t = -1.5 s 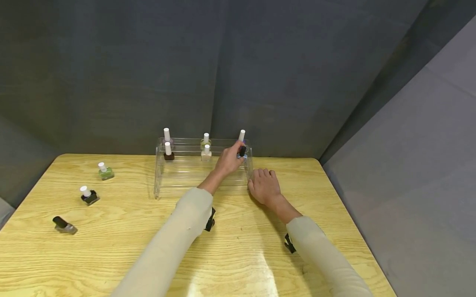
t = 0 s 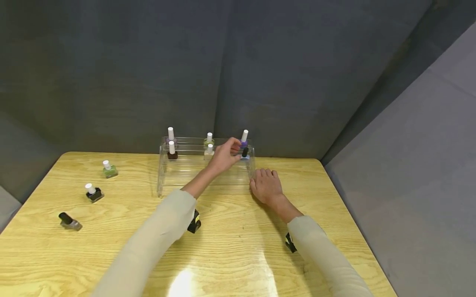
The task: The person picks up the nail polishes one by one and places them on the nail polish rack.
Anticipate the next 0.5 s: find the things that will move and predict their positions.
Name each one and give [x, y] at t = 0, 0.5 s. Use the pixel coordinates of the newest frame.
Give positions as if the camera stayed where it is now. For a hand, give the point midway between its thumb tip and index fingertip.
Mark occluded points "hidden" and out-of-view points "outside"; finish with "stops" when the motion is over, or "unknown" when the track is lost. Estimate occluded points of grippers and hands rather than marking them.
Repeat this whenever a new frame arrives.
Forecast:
left hand: [247, 150] [231, 154]

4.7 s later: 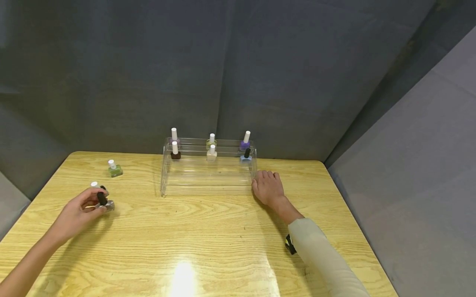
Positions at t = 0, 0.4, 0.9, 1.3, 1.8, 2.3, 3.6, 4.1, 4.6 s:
gray nail polish with black cap: [105, 201] [123, 191] [147, 176] [162, 167] [172, 165] [175, 166] stops
left hand: [118, 199] [134, 187] [157, 174] [172, 165] [182, 163] [185, 164] [187, 168] [187, 168] [181, 165]

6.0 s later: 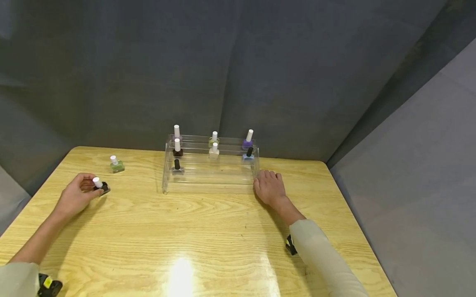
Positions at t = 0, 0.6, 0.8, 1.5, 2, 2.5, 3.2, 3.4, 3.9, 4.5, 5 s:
black nail polish with white cap: [100, 186] [104, 184] [110, 183] [143, 172] [171, 167] [194, 166] [206, 163] [208, 163] [212, 165] stops
left hand: [111, 182] [114, 181] [120, 180] [154, 168] [181, 165] [203, 165] [215, 163] [217, 163] [220, 164] stops

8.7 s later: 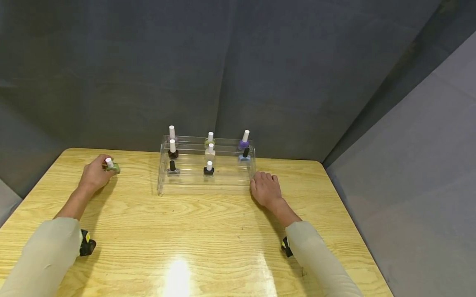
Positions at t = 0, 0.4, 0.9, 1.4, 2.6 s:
green nail polish with white cap: [112, 166] [112, 166] [116, 165] [127, 160] [181, 158]
left hand: [124, 164] [125, 165] [126, 160] [137, 157] [191, 156]

